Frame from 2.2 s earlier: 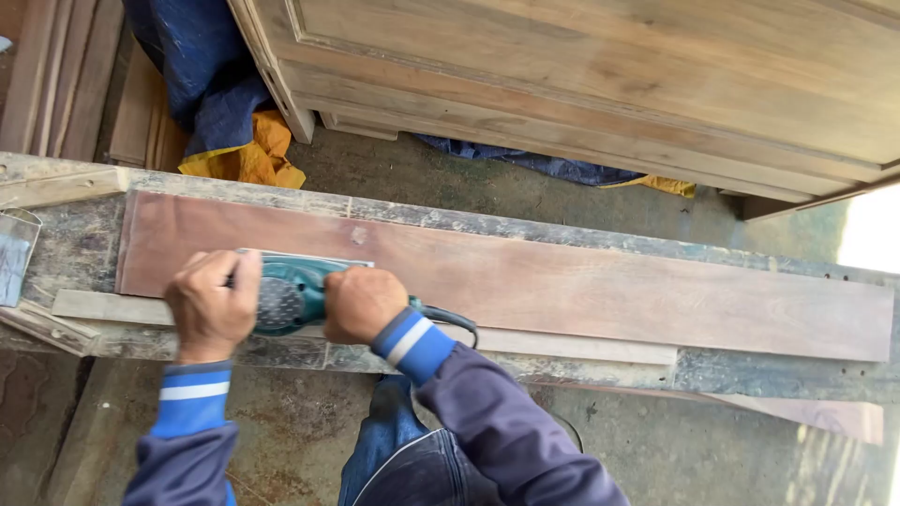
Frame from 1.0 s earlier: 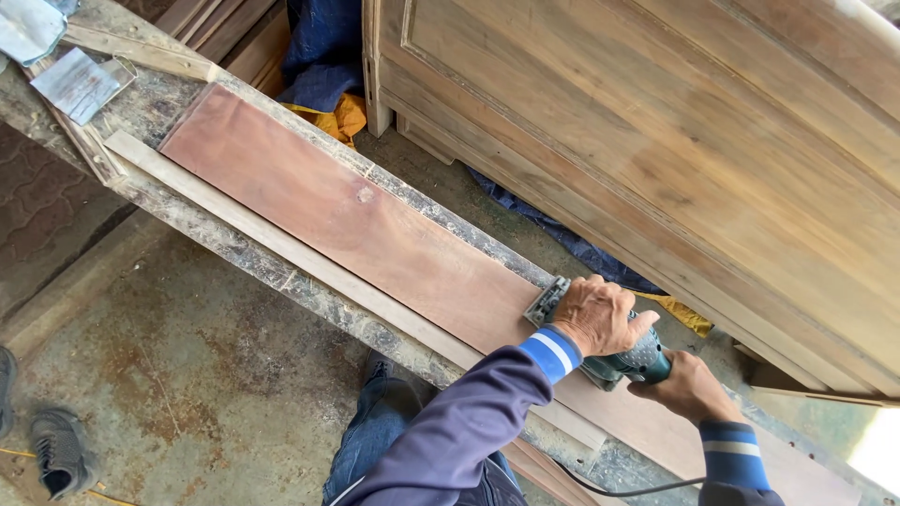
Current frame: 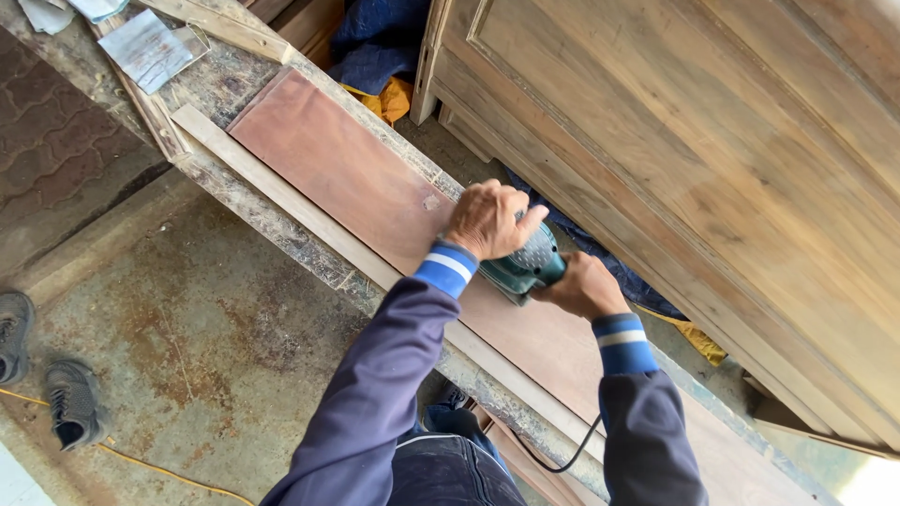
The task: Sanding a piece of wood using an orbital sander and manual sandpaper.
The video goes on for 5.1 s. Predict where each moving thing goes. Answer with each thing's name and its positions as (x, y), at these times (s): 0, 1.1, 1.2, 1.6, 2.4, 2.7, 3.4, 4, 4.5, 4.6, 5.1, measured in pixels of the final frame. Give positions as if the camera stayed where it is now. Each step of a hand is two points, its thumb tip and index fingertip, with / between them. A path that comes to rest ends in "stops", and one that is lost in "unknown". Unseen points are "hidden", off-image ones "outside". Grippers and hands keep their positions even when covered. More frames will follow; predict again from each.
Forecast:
teal electric orbital sander: (517, 254) (664, 379) (674, 395) (675, 412) (506, 327) (551, 358) (681, 439) (668, 442) (533, 381) (503, 362) (397, 265)
left hand: (542, 206)/(515, 218) (726, 358)/(684, 358) (741, 385)/(698, 379) (737, 407)/(699, 394) (527, 286)/(517, 288) (568, 319)/(541, 333) (746, 438)/(708, 426) (726, 446)/(692, 433) (562, 364)/(537, 358) (527, 344)/(505, 336) (401, 218)/(392, 223)
right hand: (533, 295)/(546, 278) (690, 435)/(712, 431) (703, 452)/(725, 447) (697, 466)/(721, 460) (521, 365)/(534, 349) (569, 397)/(578, 377) (705, 495)/(732, 498) (688, 498)/(707, 484) (557, 430)/(576, 417) (523, 411)/(547, 395) (423, 317)/(447, 309)

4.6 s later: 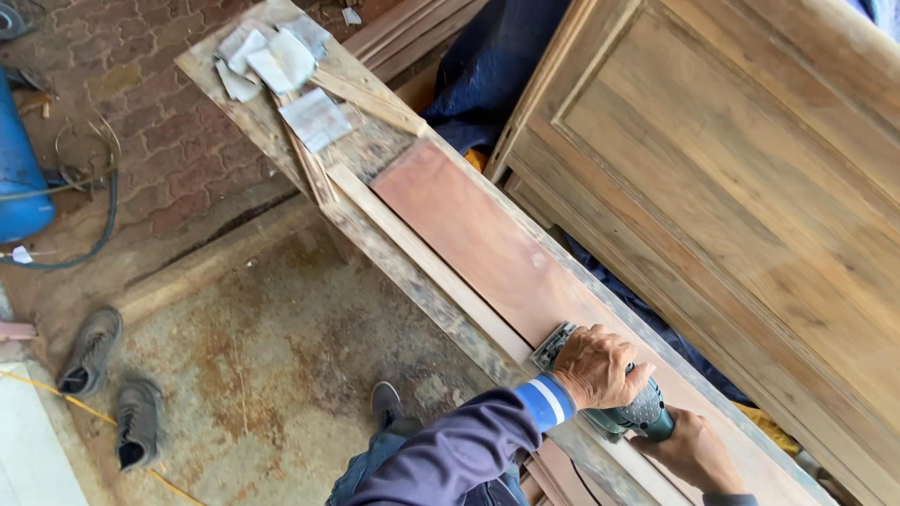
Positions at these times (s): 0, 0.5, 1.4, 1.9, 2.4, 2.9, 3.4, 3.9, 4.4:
teal electric orbital sander: (613, 389) (522, 290) (421, 128) (479, 171) (585, 282) (547, 243) (482, 172) (449, 140) (544, 239)
left hand: (651, 369)/(624, 362) (545, 248)/(529, 252) (429, 85)/(418, 98) (497, 144)/(490, 149) (633, 250)/(599, 254) (578, 212)/(553, 217) (502, 129)/(481, 142) (466, 99)/(448, 113) (579, 197)/(547, 211)
right hand: (628, 439)/(648, 428) (539, 340)/(558, 336) (427, 163)/(447, 161) (480, 200)/(498, 200) (592, 335)/(613, 338) (556, 291)/(579, 290) (495, 212)/(510, 208) (462, 176)/(476, 172) (558, 292)/(575, 291)

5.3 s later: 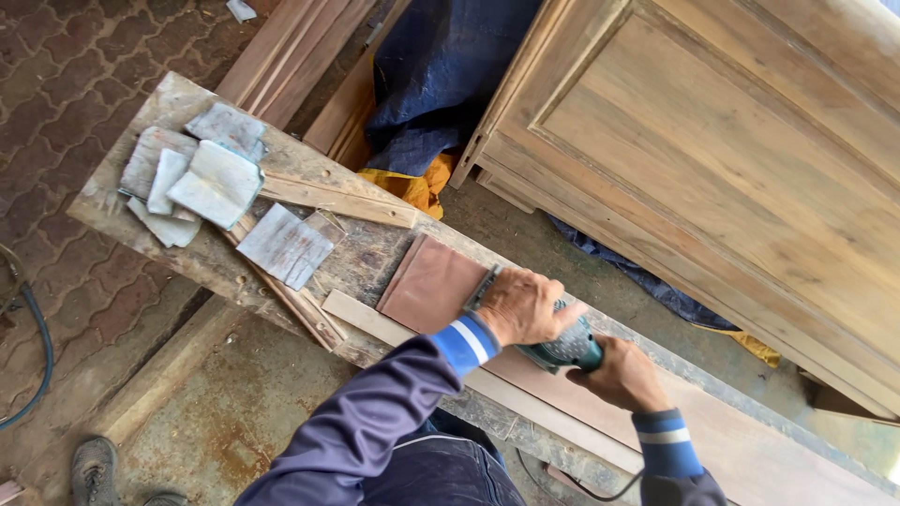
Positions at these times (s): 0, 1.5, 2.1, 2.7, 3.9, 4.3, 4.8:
teal electric orbital sander: (548, 332) (619, 413) (504, 372) (496, 354) (660, 462) (586, 419) (481, 355)
left hand: (582, 306)/(546, 306) (659, 404)/(619, 405) (530, 352)/(500, 355) (505, 329)/(487, 325) (723, 468)/(677, 442) (635, 417)/(599, 391) (554, 353)/(522, 337)
right hand: (570, 375)/(583, 357) (634, 461)/(651, 447) (528, 410)/(535, 390) (522, 395)/(519, 378) outside/(676, 497) (578, 470)/(596, 464) (447, 386)/(463, 400)

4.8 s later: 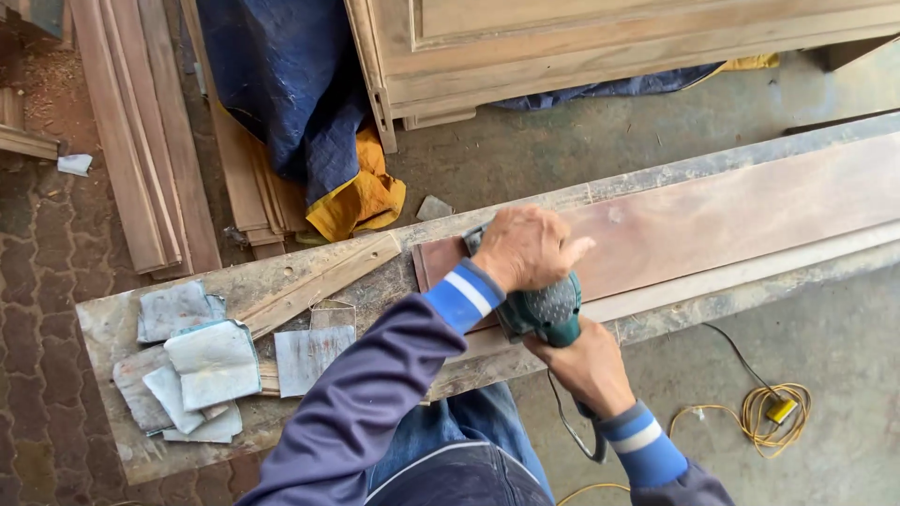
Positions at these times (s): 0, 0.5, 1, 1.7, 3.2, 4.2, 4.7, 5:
teal electric orbital sander: (533, 294) (501, 288) (509, 267) (489, 273) (466, 317) (550, 276) (607, 281) (708, 228)
left hand: (588, 244)/(552, 251) (545, 238)/(511, 251) (560, 208)/(530, 215) (533, 219)/(494, 234) (490, 275)/(471, 277) (563, 229)/(558, 230) (634, 230)/(617, 237) (774, 170)/(738, 176)
right hand: (528, 340)/(549, 336) (496, 338)/(524, 336) (495, 310)/(523, 309) (478, 319)/(504, 315) (466, 366)/(488, 351) (553, 329)/(571, 311) (603, 334)/(618, 313) (694, 282)/(713, 277)

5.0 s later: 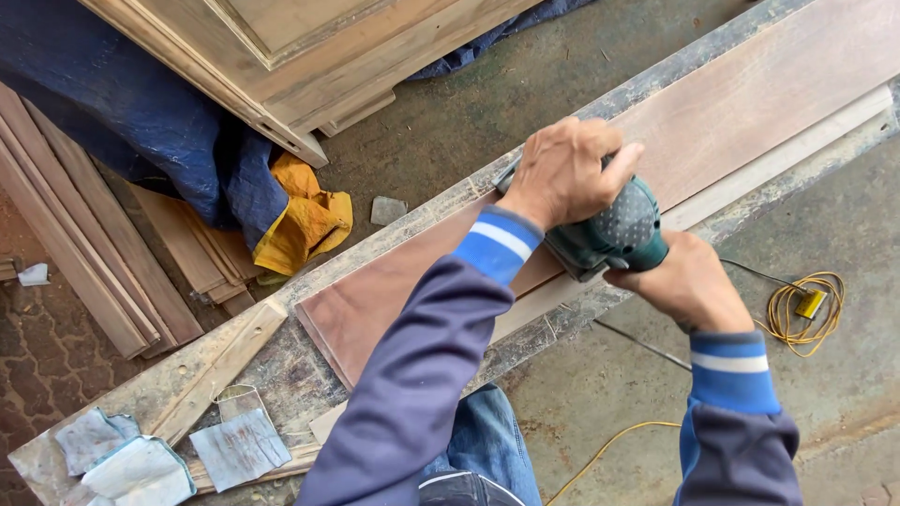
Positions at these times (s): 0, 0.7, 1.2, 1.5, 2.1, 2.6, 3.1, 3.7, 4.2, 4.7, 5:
teal electric orbital sander: (600, 224) (388, 331) (333, 366) (456, 278) (573, 239) (419, 396) (387, 421) (545, 326) (623, 233) (558, 237) (479, 301)
left hand: (636, 152)/(606, 164) (379, 282)/(370, 286) (297, 325)/(294, 332) (462, 221)/(449, 227) (605, 171)/(577, 181) (420, 361)/(399, 365) (377, 391)/(366, 395) (559, 277)/(541, 284) (667, 163)/(635, 171) (573, 173)/(548, 182) (476, 250)/(459, 253)
right hand: (608, 281)/(633, 265) (417, 376)/(443, 355) (383, 405)/(386, 387) (472, 327)/(497, 303) (581, 295)/(603, 280) (432, 447)/(461, 423) (419, 466)/(436, 446) (554, 374)/(570, 349) (634, 282)/(654, 265) (576, 285)/(599, 269) (497, 343)/(520, 317)

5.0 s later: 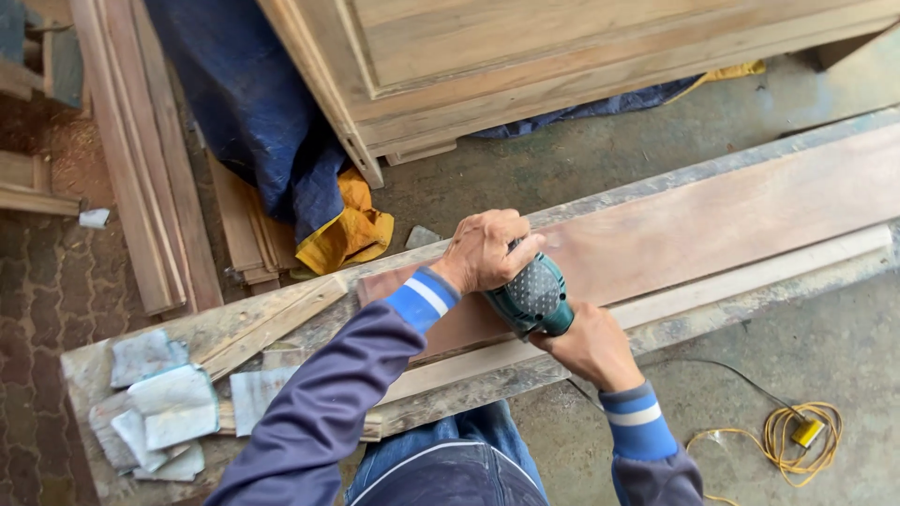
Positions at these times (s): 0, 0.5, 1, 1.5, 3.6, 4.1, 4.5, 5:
teal electric orbital sander: (525, 292) (360, 381) (317, 414) (533, 300) hidden (792, 198) (837, 237) (837, 237)
flat worn gray sandpaper sheet: (260, 399) (260, 399) (260, 399) (260, 399) (260, 399) (230, 418) (386, 425) (455, 426)
left hand: (539, 244)/(521, 245) (406, 322)/(394, 322) (359, 344)/(357, 346) (488, 313)/(456, 273) (371, 345)/(329, 346) (293, 384)/(248, 369) (413, 444)/(417, 401) (407, 433)/(439, 407)
right hand: (530, 335)/(552, 320) (424, 408)/(445, 387) (396, 429)/(419, 405) (569, 340)/(587, 323) unknown

